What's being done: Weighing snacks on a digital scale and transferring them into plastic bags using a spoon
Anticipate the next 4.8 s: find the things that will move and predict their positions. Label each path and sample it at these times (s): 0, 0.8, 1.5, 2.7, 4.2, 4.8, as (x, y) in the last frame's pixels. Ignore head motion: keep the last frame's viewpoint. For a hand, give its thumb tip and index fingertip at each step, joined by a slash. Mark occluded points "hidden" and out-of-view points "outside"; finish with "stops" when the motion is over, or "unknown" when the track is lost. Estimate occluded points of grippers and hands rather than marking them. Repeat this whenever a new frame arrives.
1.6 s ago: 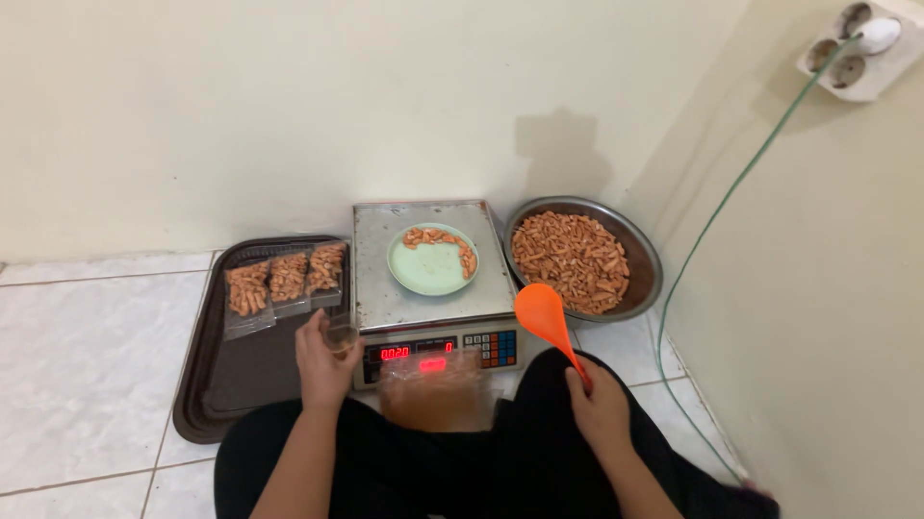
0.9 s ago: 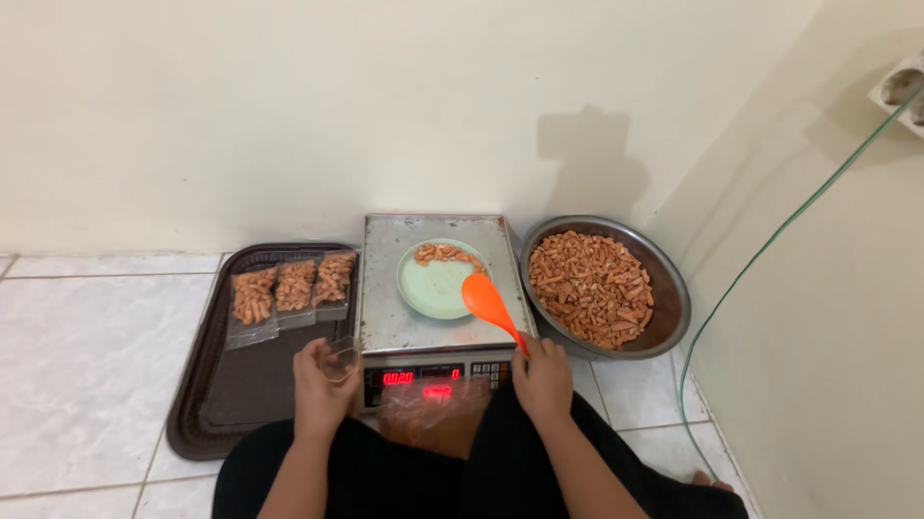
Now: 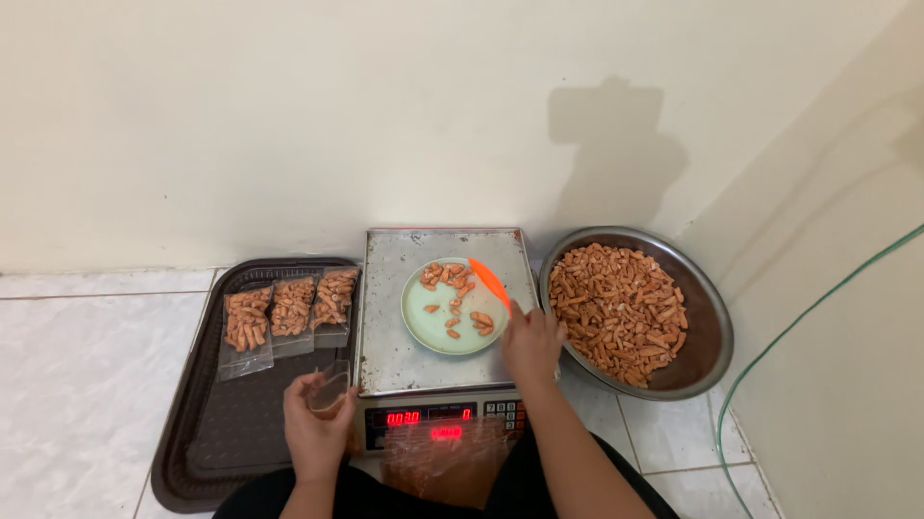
orange plastic spoon: (492, 285) (439, 319) (467, 320) (459, 321) (441, 326) (424, 337)
small clear plastic bag: (329, 394) (332, 393) (343, 387) (365, 384) stops
left hand: (354, 391)/(322, 378) (355, 392)/(323, 377) (367, 389)/(338, 370) (383, 393)/(356, 367) stops
right hand: (512, 325)/(514, 302) (481, 349)/(474, 324) (507, 357)/(498, 335) (501, 357)/(494, 344) (482, 367)/(476, 348) (469, 376)/(463, 349)

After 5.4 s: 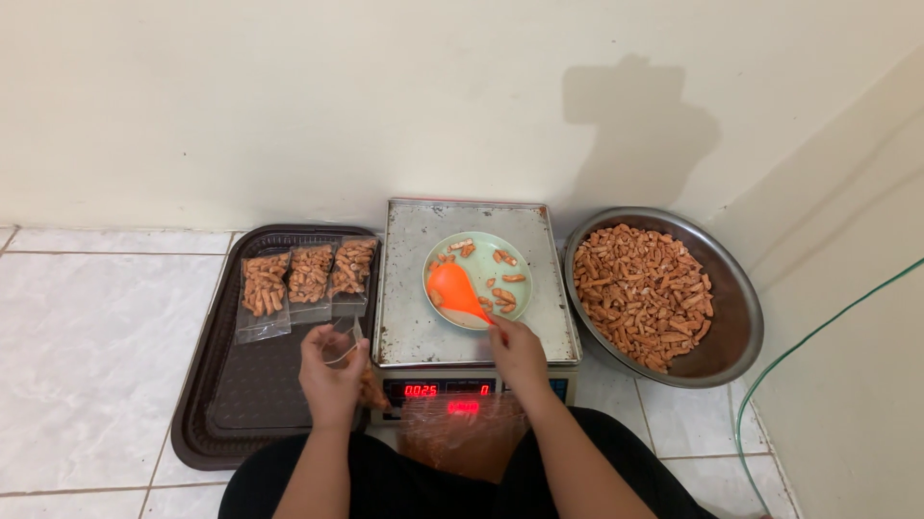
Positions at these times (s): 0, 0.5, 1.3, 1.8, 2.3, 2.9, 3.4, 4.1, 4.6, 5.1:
orange plastic spoon: (458, 291) (429, 300) (489, 282) (465, 303) (460, 299) (461, 303) (436, 297) (467, 274) (463, 297) (452, 298)
small clear plastic bag: (351, 358) (367, 353) (369, 351) (366, 351) (368, 350) (368, 350) (368, 348) (370, 347) (371, 349) (376, 352)
left hand: (363, 343)/(333, 329) (389, 357)/(343, 331) (397, 361)/(351, 335) (392, 357)/(348, 333) (388, 356)/(347, 331) (391, 357)/(350, 332) (394, 357)/(350, 331) (390, 358)/(351, 329) (395, 358)/(350, 331) (398, 363)/(357, 331)
right hand: (493, 328)/(486, 311) (478, 345)/(469, 323) (519, 324)/(517, 306) (506, 336)/(501, 325) (493, 336)/(488, 323) (493, 336)/(487, 325) (485, 347)/(477, 327) (493, 317)/(495, 296) (495, 326)/(492, 317) (498, 343)/(492, 326)

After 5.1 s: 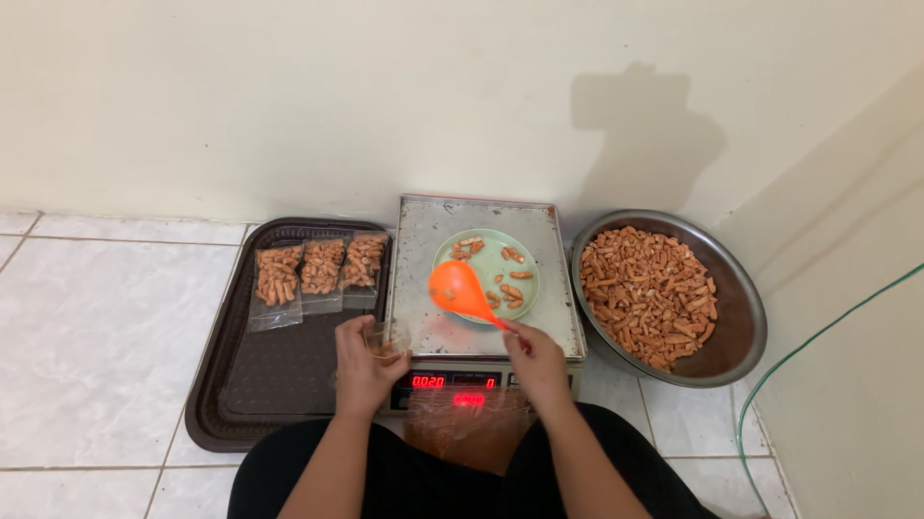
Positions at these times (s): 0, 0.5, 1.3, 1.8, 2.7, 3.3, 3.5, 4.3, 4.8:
orange plastic spoon: (462, 293) (475, 286) (485, 304) (483, 293) (474, 291) (444, 298) (413, 324) (500, 283) (505, 278)
right hand: (506, 337)/(500, 320) (515, 340)/(513, 316) (528, 336)/(523, 324) (522, 329)/(517, 319) (508, 331)/(505, 315) (487, 347)/(482, 323) (467, 360)/(459, 334) (521, 334)/(527, 313) (512, 328)/(529, 307)

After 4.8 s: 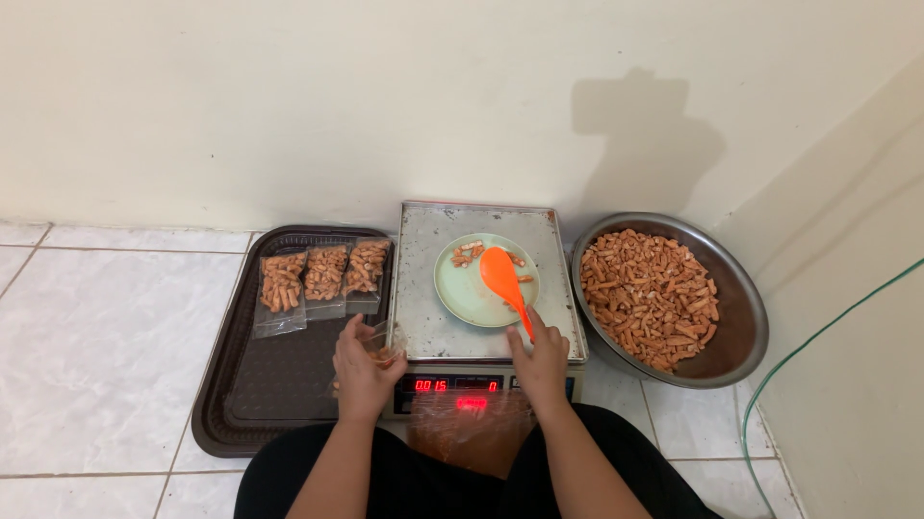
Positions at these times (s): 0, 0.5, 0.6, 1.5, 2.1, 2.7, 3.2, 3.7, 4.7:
orange plastic spoon: (504, 281) (502, 278) (502, 278) (491, 281) (492, 282) (513, 275) (519, 278) (519, 282) (489, 305)
left hand: (398, 359)/(360, 319) (399, 359)/(360, 318) (400, 359)/(360, 319) (399, 358)/(359, 319) (399, 358)/(360, 319) (400, 358)/(355, 322) (391, 350)/(344, 329) (393, 351)/(352, 329) (395, 354)/(354, 330)
right hand: (511, 331)/(529, 310) (506, 331)/(528, 305) (505, 332)/(527, 304) (484, 349)/(505, 310) (489, 348)/(508, 309) (514, 331)/(530, 300) (555, 312)/(551, 294) (551, 318)/(547, 302) (533, 329)/(522, 318)

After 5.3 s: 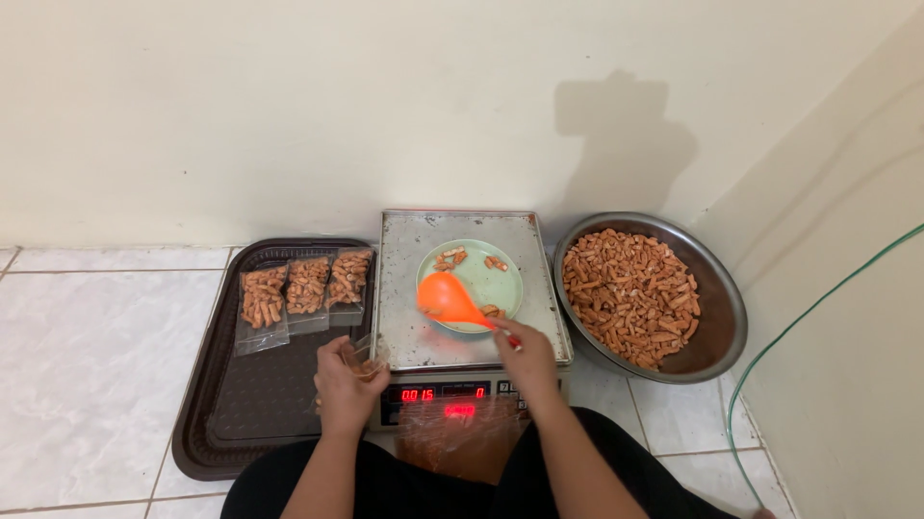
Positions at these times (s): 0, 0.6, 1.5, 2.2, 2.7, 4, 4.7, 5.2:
orange plastic spoon: (452, 301) (469, 295) (396, 334) (496, 302) (467, 312) (492, 308) (468, 313) (405, 331)
right hand: (494, 334)/(488, 314) (499, 336)/(494, 311) (452, 367)/(442, 340) (532, 334)/(527, 317) (509, 340)/(500, 327) (533, 338)/(527, 322) (512, 341)/(502, 331) (458, 364)/(450, 337)

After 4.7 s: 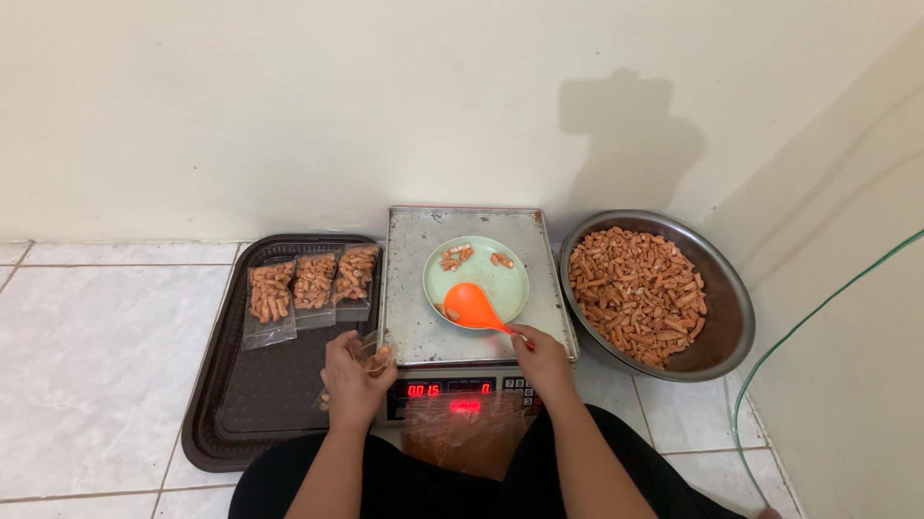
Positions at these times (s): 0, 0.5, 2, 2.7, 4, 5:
orange plastic spoon: (474, 308) (412, 325) (396, 333) (484, 265) (407, 328) (468, 306)
right hand: (518, 337)/(507, 327) (464, 358)/(456, 332) (452, 367)/(442, 343) (510, 303)/(508, 283) (466, 365)/(454, 338) (508, 339)/(498, 327)

